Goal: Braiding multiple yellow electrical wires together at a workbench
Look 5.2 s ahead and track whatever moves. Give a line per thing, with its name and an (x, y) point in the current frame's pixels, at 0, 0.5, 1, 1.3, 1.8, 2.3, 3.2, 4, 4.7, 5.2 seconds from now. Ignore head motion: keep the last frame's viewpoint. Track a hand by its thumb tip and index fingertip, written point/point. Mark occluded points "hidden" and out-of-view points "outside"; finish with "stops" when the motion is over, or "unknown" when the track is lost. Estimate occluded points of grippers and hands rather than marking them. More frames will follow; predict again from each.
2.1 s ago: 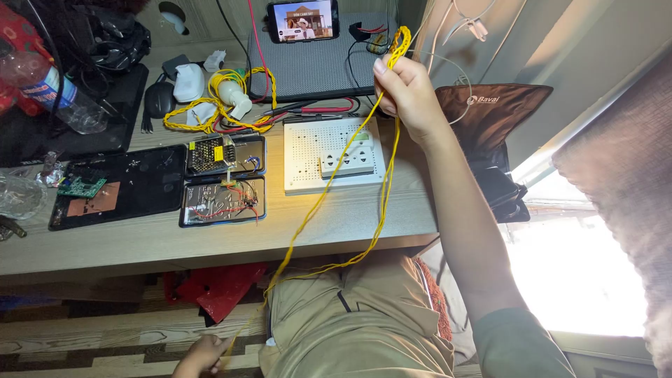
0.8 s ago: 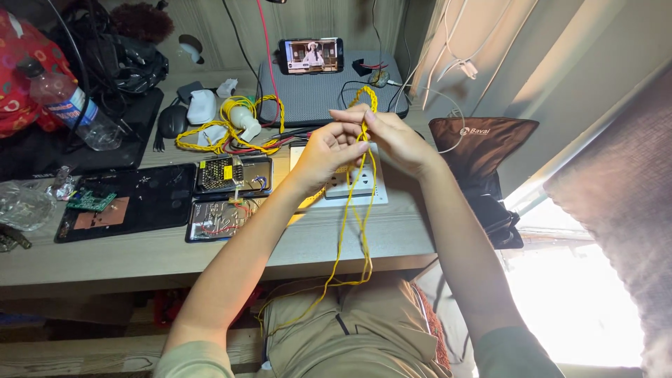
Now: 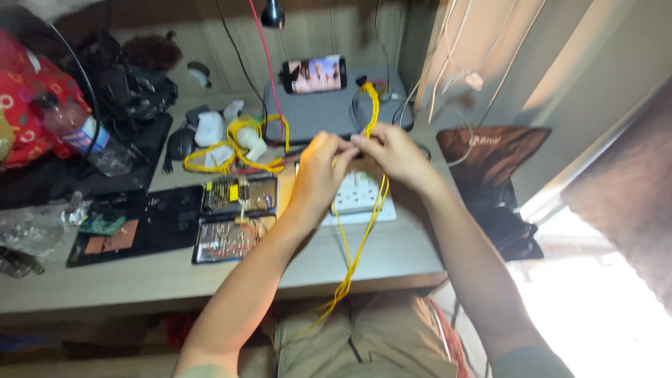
partly braided bunch of yellow wires: (369, 134) (365, 133) (364, 134) (369, 128) (367, 137) (367, 137) (370, 128) (381, 133) (391, 126) (373, 148)
left hand: (356, 153)/(350, 152) (347, 143)/(349, 139) (349, 147)/(351, 138) (354, 144)/(354, 137) (362, 147)/(358, 157) (368, 152)/(365, 156) (354, 151)/(358, 151) (349, 186)/(359, 212) outside/(215, 369) (339, 147)/(344, 135)
right hand: (360, 139)/(360, 146) (352, 132)/(357, 145) (353, 136)/(363, 149) (360, 126)/(363, 139) (362, 119)/(365, 138) (365, 116)/(367, 135) (361, 127)/(364, 143) (377, 108)/(382, 131) (393, 103)/(393, 130) (368, 125)/(361, 146)

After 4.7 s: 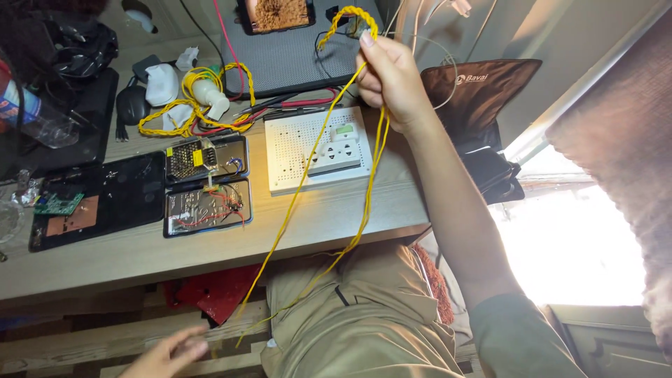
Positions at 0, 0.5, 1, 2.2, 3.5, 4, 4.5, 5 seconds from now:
partly braided bunch of yellow wires: (363, 66) (345, 94) (335, 91) (331, 79) (319, 82) (329, 77) (332, 83) (335, 80)
left hand: (203, 346)/(210, 328) (308, 96)/(312, 81) (337, 102)/(330, 101) (320, 90)/(320, 87) (317, 87)/(301, 116) (319, 88)/(317, 88) (328, 98)/(321, 105) (324, 86)/(339, 90)
right hand: (363, 37)/(366, 71) (338, 67)/(332, 93) (333, 68)/(326, 84) (333, 62)/(319, 71) (324, 69)/(323, 85) (333, 56)/(332, 78) stops

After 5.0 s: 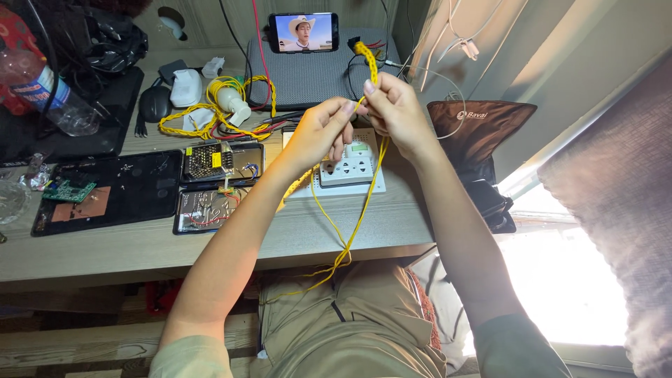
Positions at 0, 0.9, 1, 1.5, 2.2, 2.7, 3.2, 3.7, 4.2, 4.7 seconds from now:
partly braided bunch of yellow wires: (361, 101) (360, 99) (359, 103) (390, 83) (388, 81) (375, 92) (371, 94) (357, 100) (356, 105) (365, 104)
left hand: (350, 106)/(363, 111) (348, 94)/(363, 110) (353, 104)/(366, 112) (327, 180)/(332, 205) (203, 363)/outside (231, 304)/(220, 325) (369, 114)/(367, 107) (369, 129)/(353, 116) (350, 110)/(357, 108) (348, 117)/(349, 105)
right hand: (365, 79)/(363, 97) (367, 82)/(365, 97) (364, 83)/(364, 96) (401, 63)/(411, 81) (400, 63)/(407, 85) (380, 80)/(362, 90) (377, 79)/(359, 86) (362, 90)/(350, 100) (367, 82)/(356, 99) (351, 100)/(358, 86)

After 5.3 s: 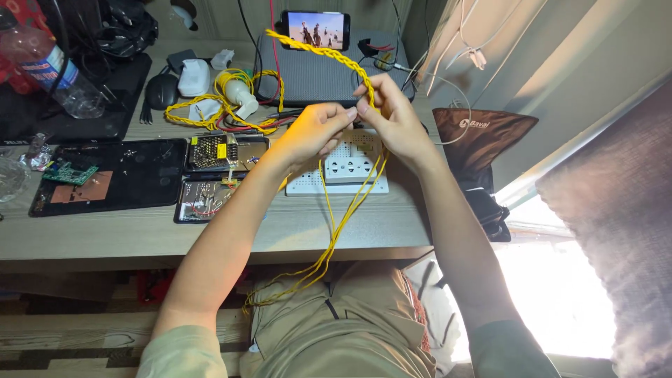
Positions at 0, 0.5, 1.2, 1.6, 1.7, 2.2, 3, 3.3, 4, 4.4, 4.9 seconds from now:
partly braided bunch of yellow wires: (372, 103) (366, 105) (371, 106) (389, 96) (388, 96) (396, 101) (371, 107) (362, 106) (355, 100) (362, 98) (363, 98)
left hand: (353, 115)/(355, 127) (352, 97)/(364, 117) (362, 114)/(370, 129) (287, 290)/(279, 314) (238, 327)/(240, 350) (229, 277)/(243, 262) (372, 117)/(374, 115) (367, 113)/(369, 112) (354, 111)/(347, 124) (349, 99)/(354, 121) (356, 106)/(352, 125)
right hand: (362, 104)/(359, 88) (368, 89)/(366, 86) (373, 88)/(375, 84) (391, 79)/(395, 76) (392, 77)/(396, 73) (398, 75)/(386, 85) (370, 87)/(352, 98) (366, 92)/(352, 99) (355, 103)/(359, 117) (362, 100)/(363, 110) (362, 102)/(364, 112)

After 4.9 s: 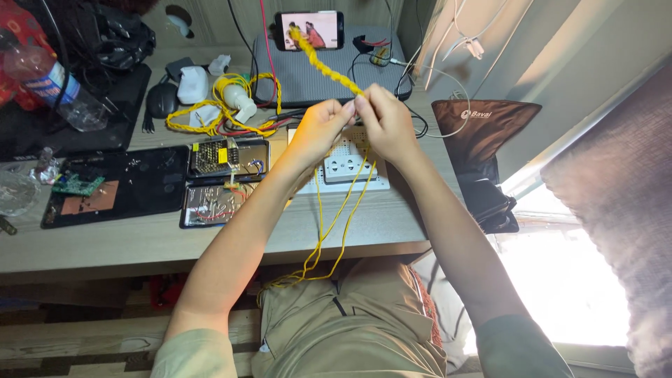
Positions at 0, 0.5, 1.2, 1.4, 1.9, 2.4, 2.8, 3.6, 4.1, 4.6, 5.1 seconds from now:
partly braided bunch of yellow wires: (359, 96) (365, 102) (375, 97) (374, 97) (373, 98) (381, 92) (384, 95) (387, 95) (375, 96) (364, 104) (360, 107)
left hand: (353, 104)/(350, 122) (353, 100)/(366, 117) (363, 109)/(376, 115) (365, 111)/(377, 113) (363, 109)/(370, 114) (363, 112)/(366, 140) (304, 300)/(305, 327) (272, 267)/(286, 260) (382, 125)/(374, 111) (370, 118)/(361, 112) (369, 123)/(358, 108)
right hand: (358, 99)/(362, 109) (375, 83)/(366, 100) (383, 76)/(383, 96) (382, 76)/(380, 97) (380, 76)/(378, 96) (392, 71)/(389, 91) (392, 73)/(392, 94) (389, 79)/(381, 102) (380, 82)/(367, 94) (367, 90)/(356, 97) (364, 93)/(358, 93)

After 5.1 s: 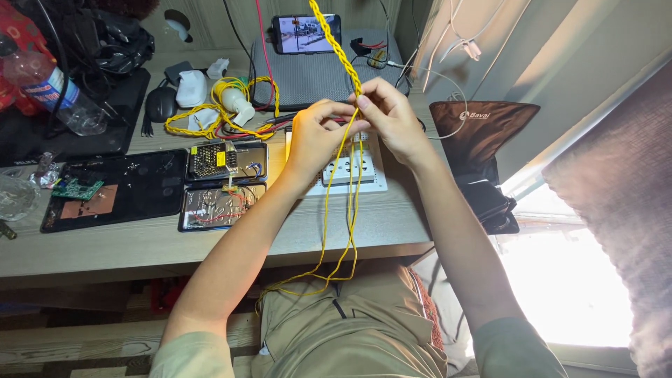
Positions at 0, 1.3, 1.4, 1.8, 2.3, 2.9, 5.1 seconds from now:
partly braided bunch of yellow wires: (357, 108) (363, 94) (363, 95) (362, 98) (364, 93) (369, 96) (402, 89)
left hand: (366, 124)/(355, 108) (349, 101)/(356, 94) (349, 101)/(357, 95) (340, 101)/(344, 98) (345, 104)/(346, 107) (351, 107)/(336, 134) unknown
right hand: (360, 94)/(354, 94) (368, 87)/(361, 91) (368, 87)/(360, 93) (357, 99)/(359, 106) (360, 95)/(359, 103) (361, 92)/(362, 103) (402, 71)/(388, 88)

